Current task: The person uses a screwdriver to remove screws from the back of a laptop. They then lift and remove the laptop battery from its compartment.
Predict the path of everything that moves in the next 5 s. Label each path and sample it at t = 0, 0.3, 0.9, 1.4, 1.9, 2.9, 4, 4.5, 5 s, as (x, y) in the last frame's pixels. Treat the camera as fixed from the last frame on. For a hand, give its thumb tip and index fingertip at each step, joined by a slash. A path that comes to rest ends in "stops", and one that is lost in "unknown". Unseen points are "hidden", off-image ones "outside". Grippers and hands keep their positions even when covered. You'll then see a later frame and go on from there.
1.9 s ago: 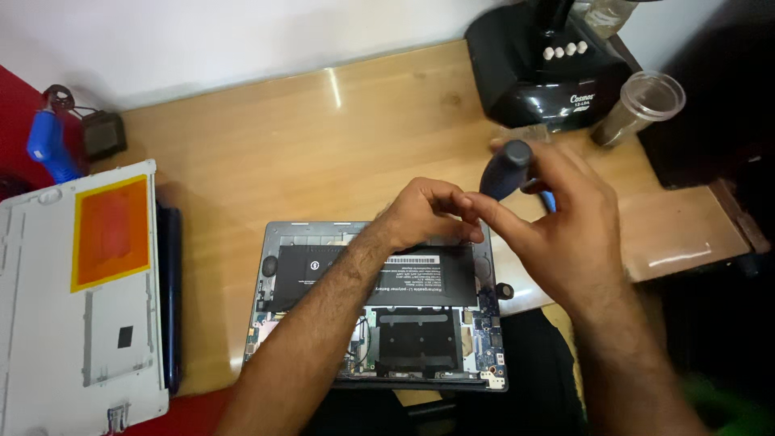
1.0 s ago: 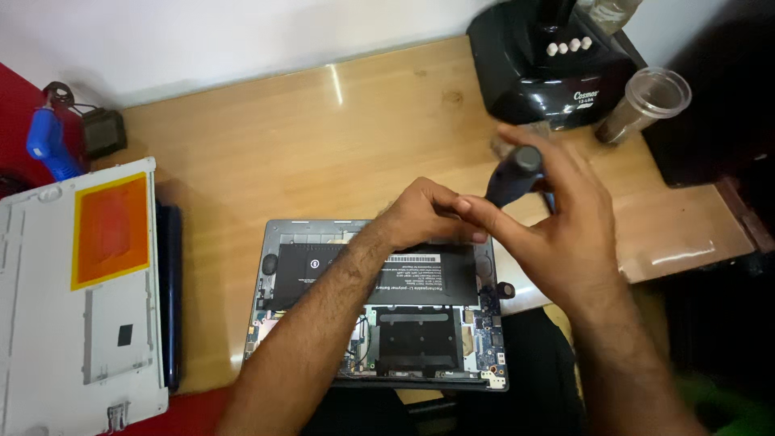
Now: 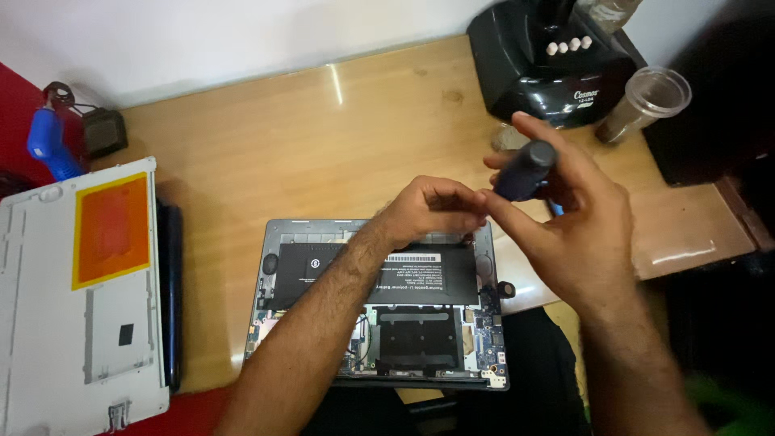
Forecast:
blue-handled screwdriver: (509, 188) (542, 186) (616, 217) (580, 259) (555, 265) (529, 253) stops
left hand: (475, 225)/(485, 205) (469, 200)/(485, 205) (484, 217)/(492, 214) (449, 243)/(454, 241) (456, 247)/(452, 243) (455, 239)/(453, 242) (460, 238)/(465, 242) (461, 238)/(463, 240) (462, 232)/(463, 234)
right hand: (478, 198)/(517, 118) (508, 194)/(567, 107) (610, 189)/(676, 144) (574, 231)/(603, 190) (549, 241)/(567, 208) (531, 224)/(539, 197) (534, 229)/(540, 198) (530, 232)/(536, 200) (529, 235)/(537, 199)

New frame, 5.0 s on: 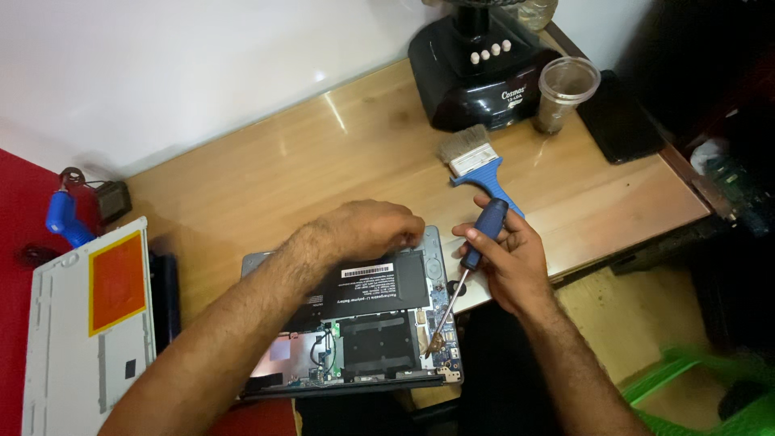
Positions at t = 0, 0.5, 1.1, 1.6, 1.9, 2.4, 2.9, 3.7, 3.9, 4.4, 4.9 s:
blue-handled screwdriver: (473, 256) (475, 257) (474, 257) (473, 257) (472, 258) (473, 258) (472, 258) (482, 246) (484, 246) (484, 249) (499, 243)
left hand: (407, 241)/(409, 243) (404, 314)/(403, 251) (401, 315)/(401, 253) (403, 314)/(407, 246) (408, 295)/(405, 251) (415, 250)/(413, 249) (411, 241)/(409, 243) (402, 269)/(406, 269) (402, 312)/(411, 304) (424, 336)/(429, 321) (392, 327)/(402, 306)
right hand: (466, 235)/(475, 200) (467, 237)/(476, 202) (468, 238)/(477, 202) (468, 237)/(476, 202) (467, 237)/(476, 202) (465, 238)/(475, 202) (464, 239)/(475, 203) (483, 223)/(487, 199) (490, 220)/(494, 198) (488, 224)/(495, 203) (511, 215)/(527, 194)

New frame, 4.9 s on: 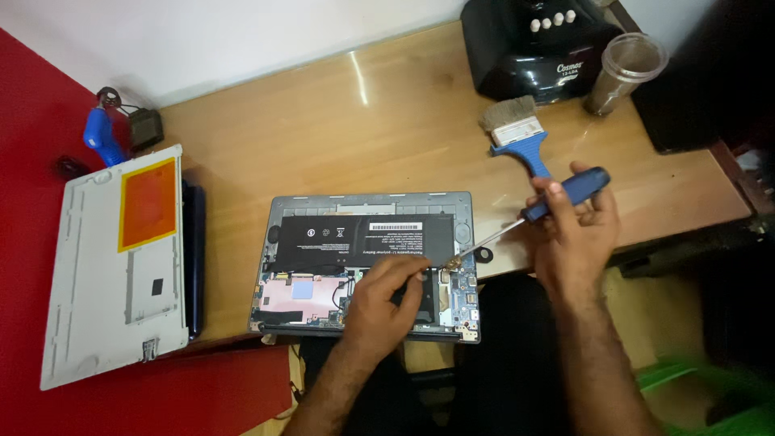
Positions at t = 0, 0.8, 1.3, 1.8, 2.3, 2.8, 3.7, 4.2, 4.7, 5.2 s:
blue-handled screwdriver: (534, 212) (527, 216) (524, 215) (505, 215) (473, 210) (454, 250) (470, 245) (479, 243) (481, 249) (483, 255)
left hand: (417, 279)/(429, 260) (426, 289)/(440, 278) (425, 290)/(439, 278) (424, 289)/(439, 278) (424, 281)/(436, 270) (440, 271)/(446, 275) (448, 263)/(459, 252) (467, 263)/(477, 247) (437, 275)/(449, 280) (468, 267)/(475, 255)
right hand: (552, 185)/(572, 166) (538, 186)/(575, 158) (532, 187)/(575, 154) (495, 213)/(528, 140) (465, 234)/(450, 179) (452, 281)/(427, 269) (477, 252)/(442, 256) (469, 250)/(520, 265) (484, 331)/(490, 293) (491, 269)/(516, 264)

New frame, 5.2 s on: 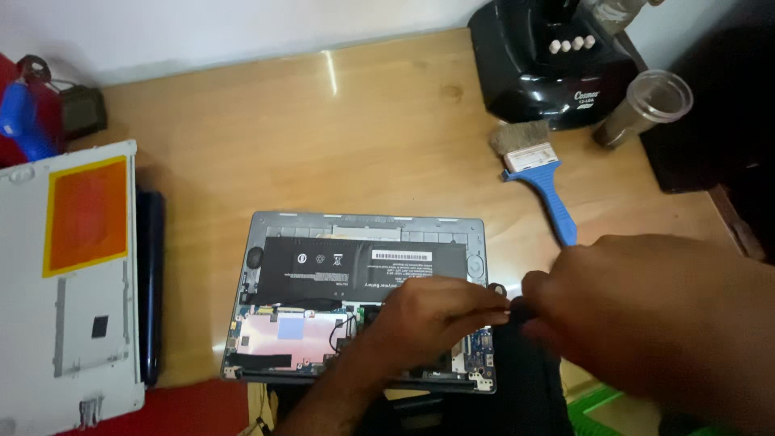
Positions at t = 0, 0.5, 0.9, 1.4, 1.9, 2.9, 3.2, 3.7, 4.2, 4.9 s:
blue-handled screwdriver: (518, 310) (522, 308) (513, 308) (500, 309) (509, 307) (512, 304) (506, 306) (506, 311) (593, 308) (559, 389)
left hand: (502, 323)/(505, 306) (490, 315)/(504, 304) (479, 322)/(494, 312) (483, 320)/(495, 305) (496, 321)/(507, 298) (489, 322)/(492, 303) (487, 328)/(486, 305) (483, 320)/(484, 286) (436, 332)/(436, 289) (393, 382)/(408, 367)
right hand: (534, 332)/(556, 323) (485, 342)/(556, 320) (567, 351)/(478, 320) (623, 333)/(521, 315) (541, 332)/(536, 305) (533, 346)/(511, 277) (534, 334)/(530, 305) (505, 304)/(549, 289) (664, 296)/(633, 285) (642, 375)/(615, 367)

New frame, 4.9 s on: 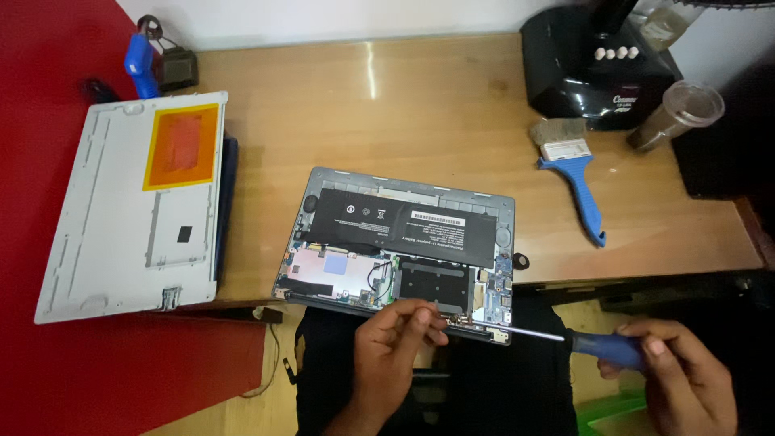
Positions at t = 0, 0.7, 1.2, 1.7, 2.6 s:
blue-handled screwdriver: (572, 340) (556, 365) (547, 377) (556, 379) (581, 382)
left hand: (425, 314)/(437, 307) (414, 333)/(430, 338) (432, 365)/(441, 361) (448, 385)/(447, 359) (475, 390)/(474, 365)
right hand: (651, 342)/(626, 336) (622, 366)/(600, 356) (618, 376)/(597, 367) (626, 376)/(616, 366) (628, 388)/(643, 355)

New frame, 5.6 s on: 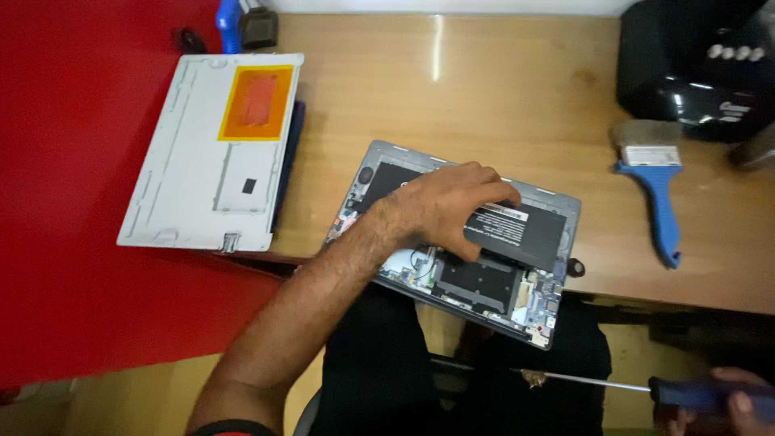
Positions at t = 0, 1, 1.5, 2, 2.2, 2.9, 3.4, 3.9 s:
blue-handled screwdriver: (656, 390) (663, 404) (669, 411) (662, 408) (661, 409) (661, 409) (657, 409) (648, 405)
flat black laptop battery: (460, 218) (464, 211) (469, 209) (470, 208) (469, 210) (460, 190) (445, 174) (440, 151)
left hand: (476, 254)/(515, 200) (479, 239)/(524, 194) (481, 231)/(513, 198) (478, 234)/(510, 203) (478, 240)/(512, 204) (474, 221)/(500, 175) (472, 188)/(495, 150) (469, 169)/(482, 123)
right hand: outside/(769, 382) (722, 400)/(709, 378) (754, 430)/(738, 401) (749, 430)/(733, 395) (746, 426)/(731, 394) (741, 419)/(724, 394) (738, 426)/(720, 396) (722, 413)/(704, 393)

